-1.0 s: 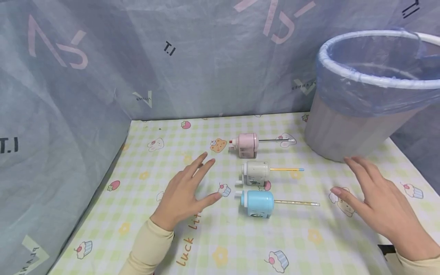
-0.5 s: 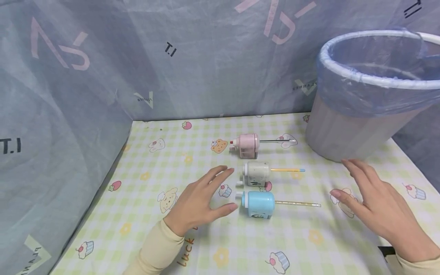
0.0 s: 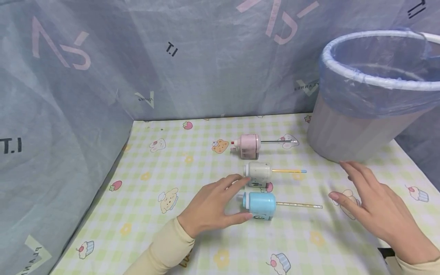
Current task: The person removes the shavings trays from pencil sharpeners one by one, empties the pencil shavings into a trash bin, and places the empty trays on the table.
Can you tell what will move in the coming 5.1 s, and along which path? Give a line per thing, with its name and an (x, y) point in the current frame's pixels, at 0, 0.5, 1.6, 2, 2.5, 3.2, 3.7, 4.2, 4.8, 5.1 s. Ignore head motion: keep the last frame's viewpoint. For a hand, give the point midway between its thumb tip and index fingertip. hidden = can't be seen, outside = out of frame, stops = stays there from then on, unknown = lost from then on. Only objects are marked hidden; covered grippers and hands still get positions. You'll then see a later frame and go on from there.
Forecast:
left hand: (252, 197) (259, 202) (266, 206) (268, 208) (266, 209) (265, 208) (263, 207) stops
right hand: (338, 177) (335, 179) (330, 181) (329, 182) (327, 183) (326, 185) (327, 185) (327, 187) (312, 195) (302, 200)

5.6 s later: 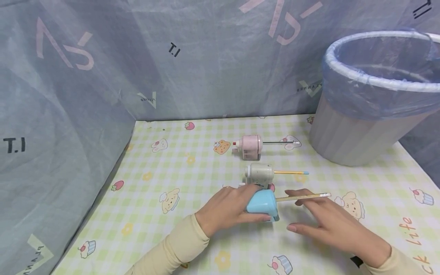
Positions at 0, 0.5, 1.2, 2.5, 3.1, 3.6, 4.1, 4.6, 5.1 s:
blue pencil sharpener with pencil: (261, 203) (263, 206) (265, 209) (266, 211) (266, 210) (266, 211) (268, 213) (269, 216) (270, 217)
left hand: (264, 208) (267, 210) (268, 212) (268, 215) (267, 215) (268, 215) (270, 218) (271, 221) (272, 223)
right hand: (291, 216) (279, 211) (274, 216) (274, 217) (274, 217) (275, 217) (276, 222) (277, 223) (278, 225)

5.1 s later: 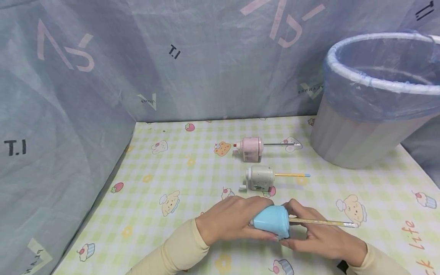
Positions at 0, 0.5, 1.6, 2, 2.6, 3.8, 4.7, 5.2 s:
blue pencil sharpener with pencil: (272, 220) (272, 223) (271, 224) (269, 222) (268, 221) (267, 220) (266, 220) (257, 215)
clear blue shavings tray: hidden hidden (288, 233) (286, 232) (285, 231) (285, 230) (285, 228) (284, 222)
left hand: (273, 226) (274, 228) (274, 230) (272, 228) (271, 226) (270, 225) (269, 224) (262, 219)
right hand: (279, 228) (281, 233) (285, 235) (283, 232) (279, 231) (281, 230) (282, 229) (287, 227)

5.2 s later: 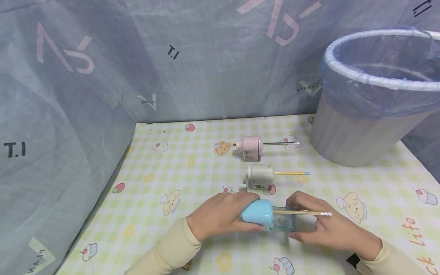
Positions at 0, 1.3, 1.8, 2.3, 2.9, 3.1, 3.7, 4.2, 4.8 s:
blue pencil sharpener with pencil: (257, 213) (256, 213) (256, 215) (260, 216) (260, 214) (261, 214) (265, 215) (266, 215) (269, 217)
clear blue shavings tray: (284, 220) (291, 206) (297, 201) (304, 196) (322, 181) stops
left hand: (262, 218) (258, 217) (259, 220) (263, 220) (262, 219) (264, 219) (268, 219) stops
right hand: (287, 226) (299, 214) (305, 211) (312, 205) (331, 190) stops

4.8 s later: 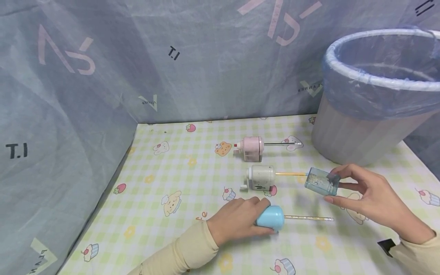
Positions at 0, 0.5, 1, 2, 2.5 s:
clear blue shavings tray: (322, 183) (323, 182) (325, 180) (333, 168) (341, 159)
right hand: (332, 191) (333, 192) (335, 190) (346, 174) (353, 163)

